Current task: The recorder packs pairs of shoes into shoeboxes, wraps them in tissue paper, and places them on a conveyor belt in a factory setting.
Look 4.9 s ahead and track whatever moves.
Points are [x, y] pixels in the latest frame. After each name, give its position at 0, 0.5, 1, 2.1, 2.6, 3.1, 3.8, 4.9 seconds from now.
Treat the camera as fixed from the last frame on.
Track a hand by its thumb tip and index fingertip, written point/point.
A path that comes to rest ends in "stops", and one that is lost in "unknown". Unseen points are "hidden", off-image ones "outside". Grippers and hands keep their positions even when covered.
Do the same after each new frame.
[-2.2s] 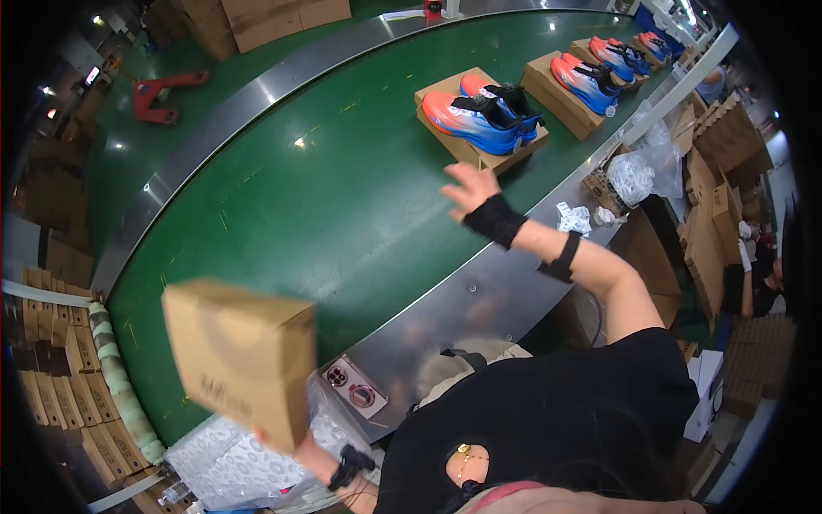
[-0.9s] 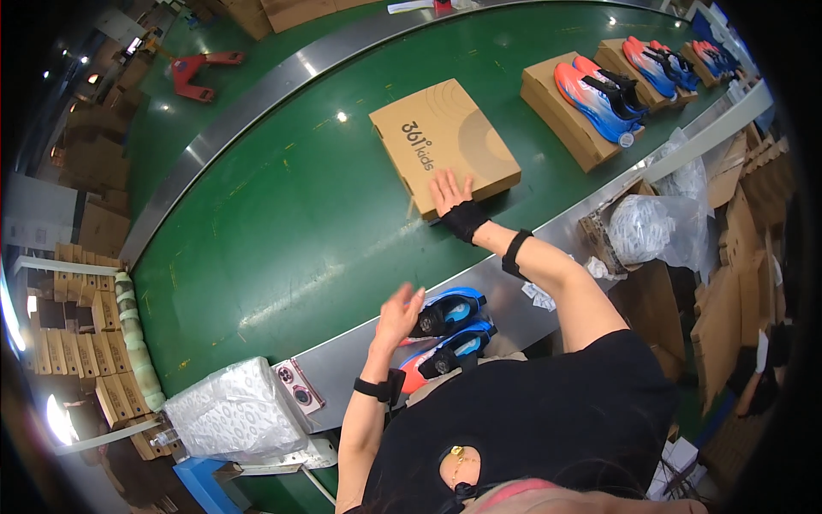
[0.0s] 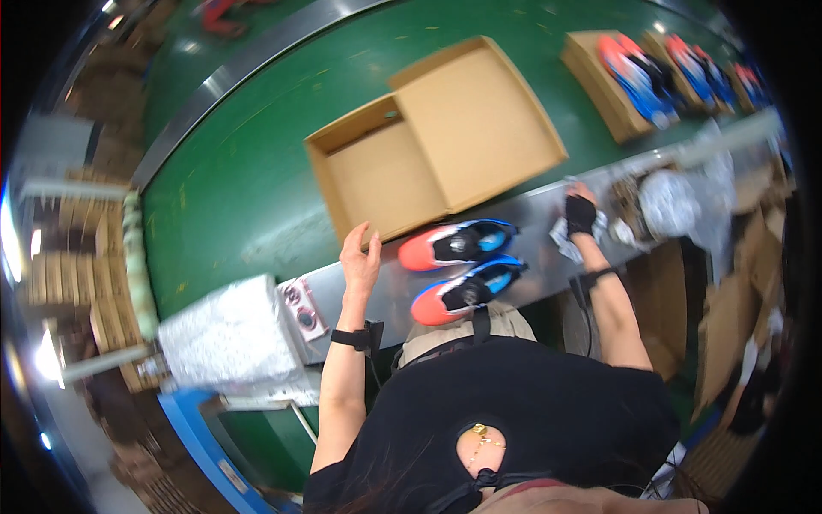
brown cardboard shoebox: [411, 161] [411, 161] [411, 161] [411, 161] [411, 161] [411, 161] [411, 161] [336, 175]
orange and blue sneaker: [467, 290] [467, 290] [467, 290] [467, 290] [468, 292] [381, 155] hidden hidden
patterned white tissue sheet: hidden [228, 340] [230, 341] [416, 154] [427, 139] [398, 143] [399, 128] hidden
small white desiccant packet: [573, 188] [363, 175] [363, 175] hidden hidden hidden hidden hidden
left hand: [372, 240]/[362, 231] [273, 336]/[258, 345] [244, 343]/[248, 347] [321, 234]/[289, 226] [348, 215]/[354, 216] [294, 225]/[298, 225] [403, 218]/[389, 191] [286, 231]/[306, 228]
right hand: [567, 187]/[571, 184] [428, 205]/[408, 169] [418, 221]/[391, 189] [591, 115]/[597, 113] [500, 307]/[499, 304] [404, 172]/[401, 172] [471, 262]/[447, 228] [420, 199]/[398, 182]

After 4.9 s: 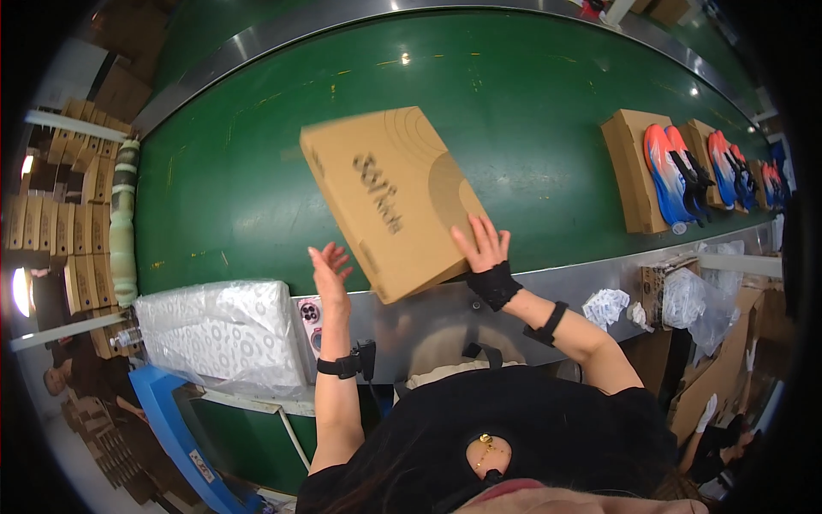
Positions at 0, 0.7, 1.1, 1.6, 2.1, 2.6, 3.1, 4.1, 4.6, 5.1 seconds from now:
brown cardboard shoebox: [396, 199] [389, 201] [213, 370] [247, 459] [269, 482] outside hidden hidden hidden hidden
brown cardboard shoebox: [645, 171] [645, 171] [645, 171] [645, 171] [636, 178] [559, 201] [504, 204] [460, 186] [471, 199] [498, 192]
orange and blue sneaker: [668, 175] [668, 175] [668, 175] [668, 175] [649, 176] [566, 214] [502, 216] [457, 238] [480, 365] [486, 355]
orange and blue sneaker: [688, 170] [688, 170] [688, 170] [688, 170] [677, 176] [607, 215] [542, 207] [506, 197] [471, 321] [476, 315]
left hand: [321, 247]/[340, 244] [351, 241]/[368, 234] [221, 358]/[242, 321] [239, 440]/[240, 436] [281, 318]/[292, 309] [515, 231]/[507, 203] [478, 187]/[477, 173] [424, 245]/[404, 240] [450, 238]/[415, 216] [398, 249]/[377, 232]
right hand: [478, 249]/[463, 228] [463, 238]/[436, 221] [473, 272]/[473, 247] [475, 294]/[475, 269] [629, 209]/[623, 219] [527, 271]/[522, 271] [528, 175]/[524, 166] [509, 258]/[504, 229] [503, 338]/[494, 309] [597, 243]/[600, 224]

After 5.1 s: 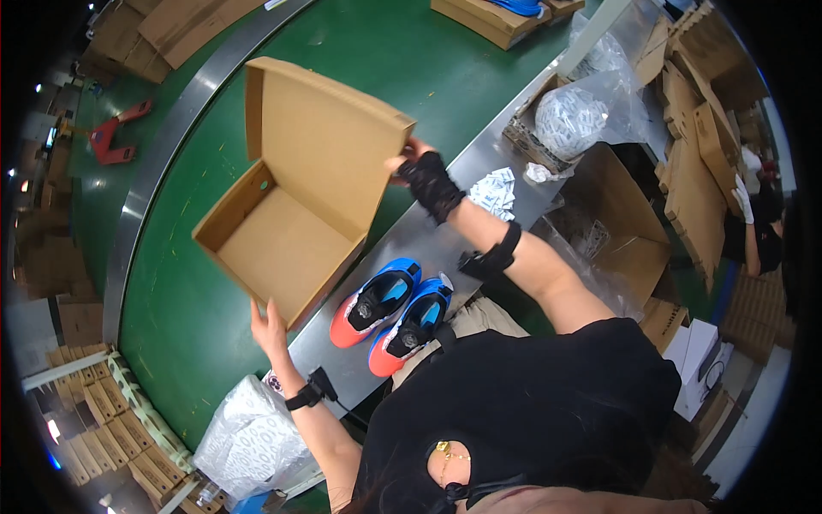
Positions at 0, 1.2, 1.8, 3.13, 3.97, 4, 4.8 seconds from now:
brown cardboard shoebox: [298, 206] [279, 242] stops
orange and blue sneaker: [411, 325] [411, 325] [411, 325] [411, 325] [276, 239] [279, 240] hidden
patterned white tissue sheet: hidden [251, 446] [249, 453] [295, 206] [270, 240] [261, 239] [255, 245]
left hand: [271, 303]/[257, 301] [284, 421]/[272, 430] [259, 447]/[261, 446] [260, 324]/[269, 323] [239, 361]/[246, 355] [232, 361]/[239, 355] [298, 297]/[293, 297]
right hand: [385, 169]/[387, 148] [319, 275]/[303, 256] [327, 299]/[318, 281] [426, 225]/[423, 206] [282, 259]/[288, 250] [284, 259]/[290, 246] [399, 298]/[365, 285]

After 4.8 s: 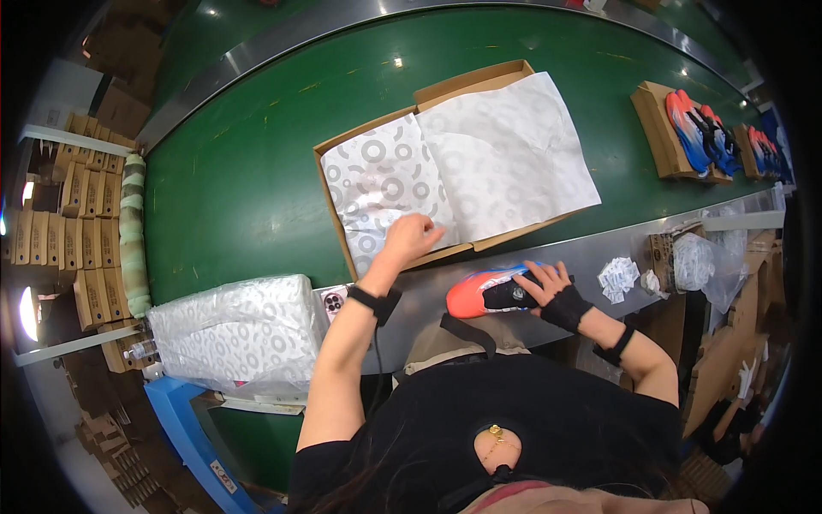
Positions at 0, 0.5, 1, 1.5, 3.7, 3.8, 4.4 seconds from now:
brown cardboard shoebox: [430, 180] [430, 180] [439, 171] [391, 191] hidden hidden hidden
brown cardboard shoebox: [670, 134] [670, 134] [670, 134] [670, 134] [670, 134] [670, 134] [655, 143]
orange and blue sneaker: [501, 292] [430, 228] [419, 178] hidden hidden hidden hidden
orange and blue sneaker: [687, 131] [687, 131] [687, 131] [687, 131] [687, 131] [687, 131] [669, 135]
orange and blue sneaker: [718, 137] [718, 137] [718, 137] [718, 137] hidden hidden [682, 131]
left hand: [445, 240]/[432, 235] [419, 274]/[387, 242] [407, 194]/[412, 201] [359, 247]/[358, 245] [441, 275]/[444, 272] [449, 280]/[450, 277] [444, 324]/[440, 321]
right hand: [536, 304]/[525, 277] [469, 274]/[447, 258] [493, 231]/[492, 228] [465, 233]/[440, 218] [607, 248]/[607, 239] [617, 231]/[618, 224] [632, 158]/[631, 166]

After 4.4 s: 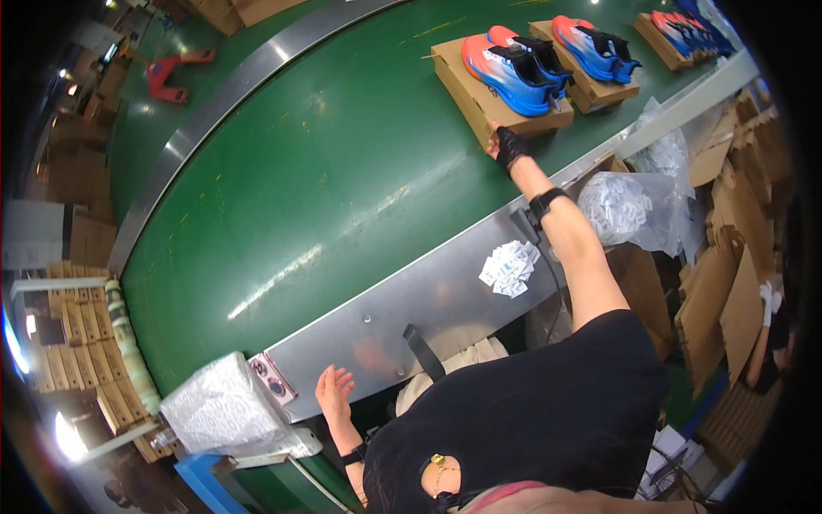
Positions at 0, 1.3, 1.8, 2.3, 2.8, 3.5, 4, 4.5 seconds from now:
brown cardboard shoebox: [498, 95] [327, 237] [320, 213] [337, 227] stops
orange and blue sneaker: [507, 76] [344, 379] [352, 376] stops
orange and blue sneaker: [533, 59] [327, 344] [337, 341] stops
patterned white tissue sheet: hidden hidden hidden hidden hidden [219, 413] [224, 410] [201, 398]
small white desiccant packet: hidden hidden hidden hidden [511, 254] [287, 268] stops
left hand: [331, 369]/[334, 366] [279, 285]/[286, 277] [303, 256]/[297, 249] [270, 307]/[257, 308] [256, 369]/[255, 367] [262, 398]/[238, 396] [233, 406]/[233, 405] [181, 390]/[186, 388]
right hand: [490, 124]/[497, 131] [360, 365]/[363, 362] [360, 279]/[356, 239] [507, 261]/[514, 241] [509, 263]/[511, 251] [326, 295]/[301, 276] [333, 302]/[315, 286] [234, 419]/[231, 390]

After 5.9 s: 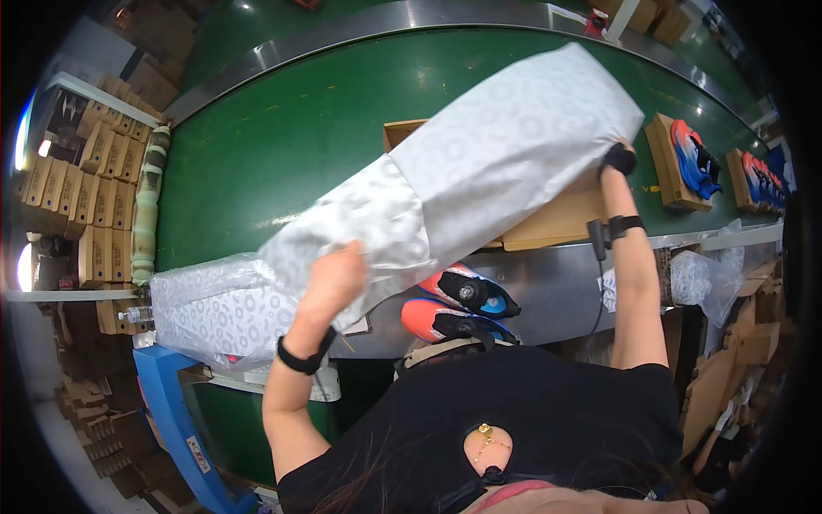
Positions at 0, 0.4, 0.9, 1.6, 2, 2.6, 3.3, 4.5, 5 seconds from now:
brown cardboard shoebox: [501, 186] [501, 186] [501, 186] [501, 186] [501, 186] [501, 186] [501, 186] [434, 191] [408, 192]
orange and blue sneaker: [456, 324] [456, 324] [456, 324] [443, 294] [415, 187] hidden hidden hidden hidden
orange and blue sneaker: [470, 290] [470, 290] [470, 290] [470, 290] [470, 290] [463, 284] [425, 157] hidden hidden
patterned white tissue sheet: [501, 154] [527, 188] [509, 178] [482, 167] [475, 150] [477, 159] [479, 145] hidden hidden
patterned white tissue sheet: [347, 238] [281, 261] [262, 293] stops
left hand: [358, 260]/[352, 258] [232, 334]/[227, 334] [347, 228]/[346, 228] [355, 214]/[357, 217] [372, 190]/[377, 194] [456, 227]/[440, 204] [419, 187]/[400, 169] [390, 213]/[392, 216] [357, 229]/[374, 226]
right hand: [600, 130]/[600, 134] [666, 200]/[666, 204] [662, 222]/[680, 230] [494, 329]/[498, 322] [429, 228]/[433, 213] [494, 298]/[478, 263] [505, 256]/[505, 238] [481, 235]/[460, 217] [464, 232]/[438, 219]

